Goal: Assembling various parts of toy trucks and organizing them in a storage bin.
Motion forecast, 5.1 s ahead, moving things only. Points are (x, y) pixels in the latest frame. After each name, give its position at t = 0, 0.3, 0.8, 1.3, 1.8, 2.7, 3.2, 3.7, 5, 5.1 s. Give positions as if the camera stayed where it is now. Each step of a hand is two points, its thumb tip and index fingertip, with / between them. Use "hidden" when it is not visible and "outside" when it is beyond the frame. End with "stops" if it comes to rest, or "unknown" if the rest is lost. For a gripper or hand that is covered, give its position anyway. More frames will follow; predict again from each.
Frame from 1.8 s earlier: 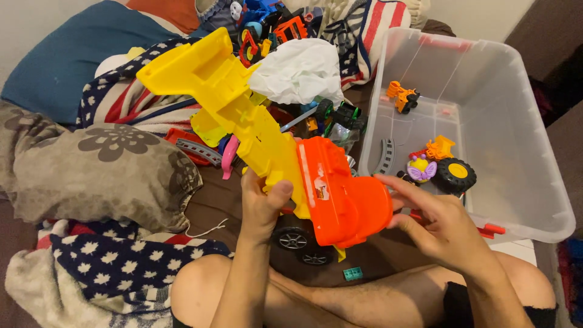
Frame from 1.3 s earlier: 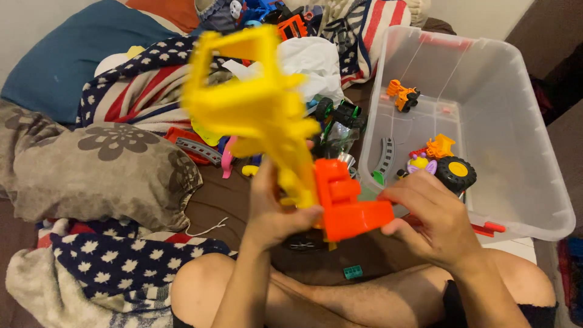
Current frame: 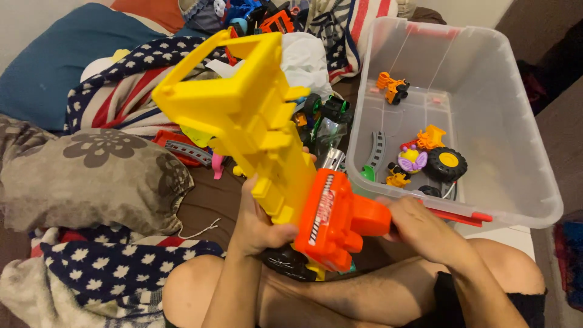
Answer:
large yellow toy truck with orange cab: (290, 178) (274, 166) (279, 167) (309, 176) (296, 172) (273, 164) (293, 131) (248, 167) (352, 98) (389, 86)
red U-shaped lattice frame: hidden hidden hidden hidden hidden (343, 224) (343, 215) (354, 211) (350, 222) (358, 214)
left hand: (295, 229)/(298, 153) (265, 178)/(281, 144) (279, 176)/(282, 147) (323, 216)/(309, 156) (289, 180)/(301, 157) (247, 174)/(257, 144) (320, 201)/(281, 143) (240, 179)/(263, 156) (372, 240)/(325, 155) (341, 265)/(360, 231)
right hand: (381, 232)/(390, 230) (384, 203)/(392, 155) (371, 217)/(367, 190) (376, 179)/(366, 199) (384, 177)/(366, 175) (356, 211)/(405, 150) (399, 172)/(370, 156) (386, 257)/(403, 143) (413, 157)/(378, 140) (439, 155)/(402, 131)

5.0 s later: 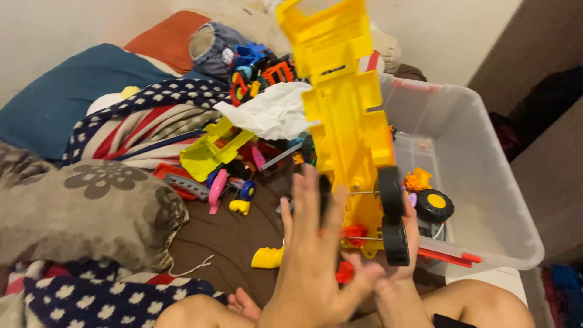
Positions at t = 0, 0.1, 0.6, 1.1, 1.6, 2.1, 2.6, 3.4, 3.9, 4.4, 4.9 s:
large yellow toy truck with orange cab: (351, 141) (383, 132) (363, 149) (333, 159) (364, 143) (263, 211) (259, 203) (263, 205) (267, 210) (247, 206) (278, 218)
red U-shaped lattice frame: (349, 255) (356, 247) (341, 244) (343, 233) (347, 221) (324, 250) (307, 272) (326, 270) (326, 258) (347, 278) (338, 285)
left hand: (372, 271)/(330, 190) (341, 299)/(359, 264) (337, 241)/(325, 233) (337, 241)/(334, 204) (292, 247)/(300, 255) (262, 210)/(258, 183) (215, 201)/(224, 170) (213, 202)/(223, 170) (219, 206)/(239, 183) (219, 197)/(241, 183) (264, 195)/(294, 196)
right hand: (406, 195)/(374, 179) (428, 194)/(395, 172) (438, 206)/(411, 173) (406, 213)/(402, 175) (437, 202)/(422, 168) (355, 264)/(364, 187) (317, 298)/(315, 245) (333, 278)/(329, 262) (331, 266)/(330, 263) (344, 283)/(348, 276) (373, 259)/(343, 223)

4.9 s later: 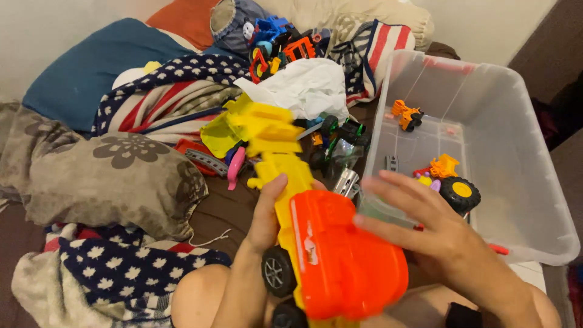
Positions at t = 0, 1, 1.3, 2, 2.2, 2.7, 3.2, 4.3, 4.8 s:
large yellow toy truck with orange cab: (296, 202) (294, 199) (296, 201) (275, 196) (266, 192) (281, 192) (292, 197) (280, 205) (279, 196)
red U-shaped lattice frame: (355, 271) (331, 288) stops
left hand: (283, 178)/(313, 181) (315, 220)/(299, 173) (298, 205)/(308, 176) (284, 212)/(276, 164) (263, 204)/(263, 159) (299, 212)/(289, 168) (321, 235)/(297, 171) (305, 232)/(280, 173) (293, 211)/(280, 164)
right hand: (394, 248)/(364, 210) (373, 224)/(365, 218) (386, 225)/(359, 203) (379, 242)/(377, 253) (386, 262)/(388, 262) (370, 249)/(370, 225) (387, 207)/(377, 209) (374, 227)/(382, 244) (373, 230)/(372, 231)

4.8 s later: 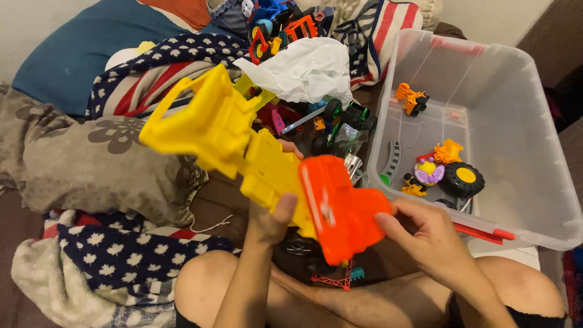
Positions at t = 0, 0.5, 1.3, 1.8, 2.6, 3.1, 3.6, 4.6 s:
large yellow toy truck with orange cab: (282, 182) (298, 184) (320, 206) (297, 189) (294, 176) (361, 169) (357, 156) (370, 159)
left hand: (299, 198)/(284, 148) (296, 179)/(308, 159) (319, 174)/(342, 192) (280, 160)/(309, 162) (298, 162)/(304, 158) (300, 179)/(297, 151) (250, 159)/(266, 135) (284, 168)/(286, 153)
right hand: (380, 218)/(378, 218) (386, 221)/(386, 202) (402, 275)/(361, 265) (361, 294)/(368, 298) (383, 215)/(383, 182) (454, 208)/(440, 174) (439, 171)/(448, 116) (471, 148)/(446, 142)

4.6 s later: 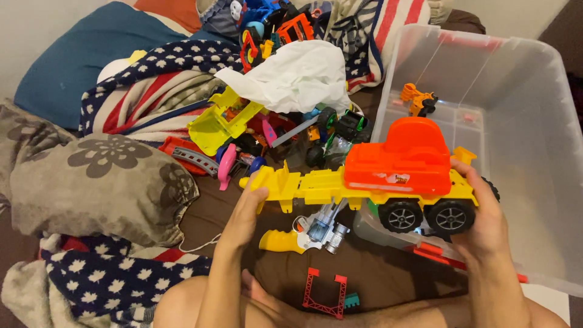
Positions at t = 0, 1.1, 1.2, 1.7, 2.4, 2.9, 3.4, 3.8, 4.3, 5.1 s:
large yellow toy truck with orange cab: (355, 182) (380, 197) (380, 187) (356, 143) (396, 133) (436, 113) (414, 144) (413, 154) stops
small teal building brick: (351, 301) (351, 301) (351, 301) (351, 301) (351, 301) (351, 301) (351, 301) (351, 301) (328, 274) (320, 230)
left hand: (262, 190)/(267, 170) (320, 240)/(307, 188) (320, 236)/(310, 195) (285, 195)/(325, 200) (349, 188)/(344, 174) (445, 136)/(402, 110) (414, 192)/(393, 164) (330, 221)/(323, 217) (317, 269)/(315, 250) (314, 222)/(308, 211)
right hand: (473, 172)/(444, 161) (503, 175)/(466, 160) (518, 176)/(475, 153) (482, 186)/(448, 163) (499, 178)/(467, 170) (523, 193)/(502, 178) (512, 172)/(482, 161) (500, 178)/(479, 176) (339, 293)/(342, 278) (317, 243)/(315, 217)

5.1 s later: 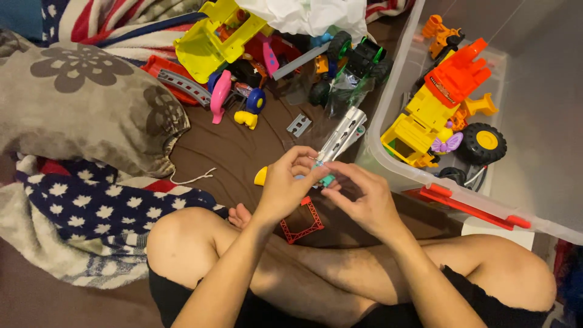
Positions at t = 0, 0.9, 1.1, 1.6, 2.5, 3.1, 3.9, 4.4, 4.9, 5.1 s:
small teal building brick: (326, 179) (325, 165) (327, 166) (338, 161) (330, 168) (335, 165) (334, 168) (450, 146) hidden hidden
clear plastic wrapper: (346, 88) (346, 88) (346, 88) (346, 88) (346, 88) (346, 88) (346, 88) (346, 88) (346, 88) (333, 114)
left hand: (323, 170)/(317, 157) (320, 170)/(323, 161) (327, 172)/(329, 151) (327, 175)/(323, 148) (327, 176)/(330, 160) (323, 170)/(324, 158) (326, 175)/(326, 156) (295, 180)/(293, 159) (316, 178)/(316, 152) (296, 155)/(300, 142)
right hand: (327, 191)/(327, 164) (334, 183)/(335, 161) (343, 175)/(339, 164) (342, 177)/(341, 169) (344, 177)/(342, 163) (347, 175)/(345, 161) (345, 179)/(340, 164) (481, 143)/(497, 129) (483, 148)/(489, 139) (488, 149)/(492, 136)

